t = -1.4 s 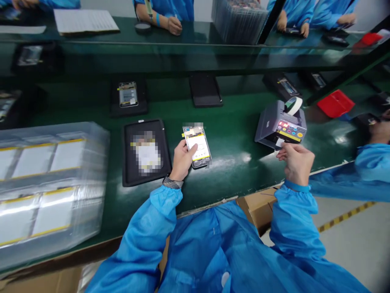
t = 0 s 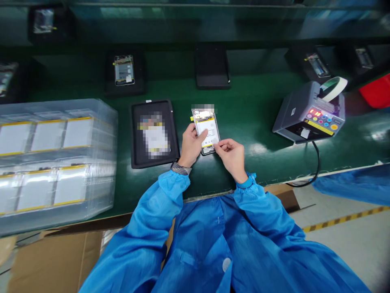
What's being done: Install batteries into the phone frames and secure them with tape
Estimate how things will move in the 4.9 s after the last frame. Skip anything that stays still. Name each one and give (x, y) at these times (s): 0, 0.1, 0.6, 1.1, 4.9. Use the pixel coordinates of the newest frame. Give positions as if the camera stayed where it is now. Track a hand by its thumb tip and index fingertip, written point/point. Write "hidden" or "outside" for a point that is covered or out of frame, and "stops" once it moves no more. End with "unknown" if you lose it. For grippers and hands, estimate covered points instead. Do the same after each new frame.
phone frame with battery fitted: (206, 129) (206, 130) (206, 129) (197, 125) (160, 54)
small piece of white tape: (215, 143) (215, 143) (213, 143) (207, 139) hidden
left hand: (211, 130)/(204, 126) (211, 130)/(203, 126) (208, 128)/(202, 123) (201, 124)/(194, 121) (204, 120)/(202, 120)
right hand: (214, 144)/(218, 148) (214, 145)/(219, 145) (205, 137)/(214, 138) (201, 141)/(206, 134) (285, 68)/(287, 69)

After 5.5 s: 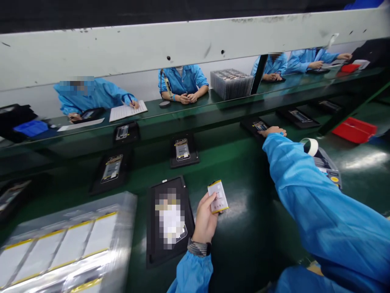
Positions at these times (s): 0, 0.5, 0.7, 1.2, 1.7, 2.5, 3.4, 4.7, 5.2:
phone frame: (260, 126) (245, 138) (238, 143) (215, 162) (218, 194) (220, 193) (222, 200) (224, 202) (225, 200)
white battery with yellow edges: (218, 197) (216, 197) (215, 192) (199, 187) (216, 193) (219, 194) (221, 203) (224, 206) (225, 203)
left hand: (218, 193)/(216, 190) (216, 193)/(215, 189) (216, 194)/(214, 188) (203, 192)/(196, 180) (218, 195)/(209, 185) (220, 195)/(209, 188) (219, 190)/(218, 195) (222, 192)/(221, 195) (223, 192)/(222, 194)

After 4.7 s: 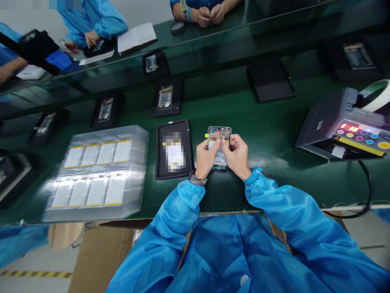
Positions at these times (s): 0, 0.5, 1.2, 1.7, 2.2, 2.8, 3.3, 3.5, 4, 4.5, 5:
phone frame: (219, 148) (220, 146) (225, 149) (226, 144) (226, 146) (227, 143) (227, 142) (226, 141) (227, 142) (228, 143) (229, 144)
white battery with yellow edges: (219, 152) (220, 150) (225, 152) (226, 146) (227, 148) (228, 144) (227, 145) (227, 144) (227, 144) (228, 145) (229, 147)
small piece of white tape: (338, 152) (338, 152) (338, 152) (338, 152) (337, 154) (238, 157) (235, 158) (235, 156) (235, 156) (235, 156) (237, 159)
left hand: (220, 139)/(220, 143) (221, 140)/(221, 142) (228, 144)/(225, 141) (227, 146)/(225, 139) (228, 147)/(226, 141) (228, 145)/(226, 139) (228, 145)/(227, 139) stops
right hand: (222, 141)/(224, 142) (223, 138)/(225, 140) (269, 142)/(270, 147) (343, 149)/(341, 158) (339, 154)/(339, 158) (238, 158)/(244, 160) (233, 157)/(239, 160) (234, 156)/(239, 159) (234, 156)/(240, 159) (232, 157)/(240, 160) (233, 151)/(239, 154)

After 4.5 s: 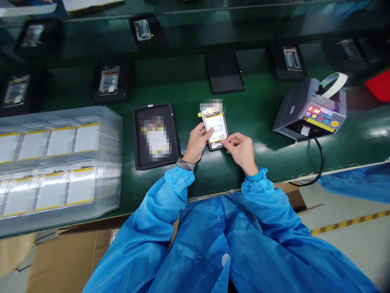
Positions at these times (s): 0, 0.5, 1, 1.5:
phone frame: (215, 126) (217, 128) (214, 125) (208, 120)
white battery with yellow edges: (216, 129) (217, 130) (214, 128) (208, 123)
small piece of white tape: (222, 140) (224, 142) (222, 140) (212, 135)
left hand: (217, 128)/(214, 123) (219, 129)/(216, 123) (216, 127)/(213, 120) (208, 123)/(203, 118)
right hand: (220, 140)/(227, 143) (222, 133)/(226, 138) (216, 129)/(223, 133) (207, 138)/(213, 130)

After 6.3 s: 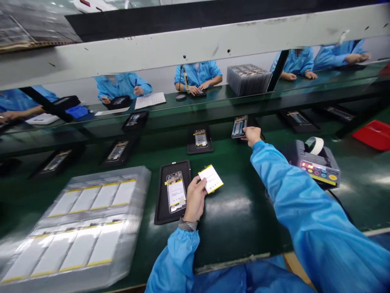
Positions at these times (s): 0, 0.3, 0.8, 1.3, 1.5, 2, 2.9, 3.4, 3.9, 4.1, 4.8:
phone frame: (239, 127) (222, 155) (217, 174) (215, 177) (216, 176) (214, 178) (216, 184) stops
white battery with yellow edges: (210, 179) (206, 173) (217, 177) (216, 179) (217, 177) (214, 181) (217, 187) stops
left hand: (208, 178)/(206, 175) (206, 172)/(201, 169) (217, 176)/(211, 173) (213, 177)/(206, 176) (214, 177)/(205, 174) (213, 176)/(210, 179) (216, 178)/(212, 186) (217, 177)/(214, 185) (221, 178)/(216, 185) (220, 177)/(216, 184) (217, 178)/(213, 187)
right hand: (241, 131)/(241, 131) (228, 159)/(228, 160) (226, 181)/(224, 178) (224, 184)/(223, 181) (225, 184)/(223, 181) (218, 175)/(219, 175) (218, 178)/(223, 181) (219, 178)/(223, 181) (220, 179)/(224, 179) (220, 177)/(223, 179) (219, 178)/(221, 177)

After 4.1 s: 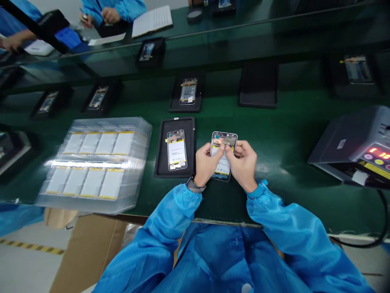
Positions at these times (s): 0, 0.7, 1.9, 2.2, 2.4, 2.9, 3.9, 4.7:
white battery with yellow edges: (222, 160) (220, 158) (223, 154) (225, 150) (229, 156) (229, 156) (227, 154) (226, 152)
small piece of white tape: (360, 177) (360, 177) (360, 177) (360, 177) (360, 177) (360, 178) (233, 168) (232, 166)
left hand: (227, 146)/(220, 152) (222, 146)/(216, 154) (225, 149)/(220, 145) (228, 150)/(221, 144) (232, 154)/(225, 148) (232, 154)/(225, 149) (229, 151)/(224, 148) (228, 149)/(222, 148)
right hand: (226, 146)/(230, 148) (225, 146)/(228, 145) (258, 144)/(256, 146) (384, 191)/(371, 197) (373, 182)/(363, 189) (358, 180)/(362, 185) (232, 168)/(236, 172) (230, 166)/(235, 170)

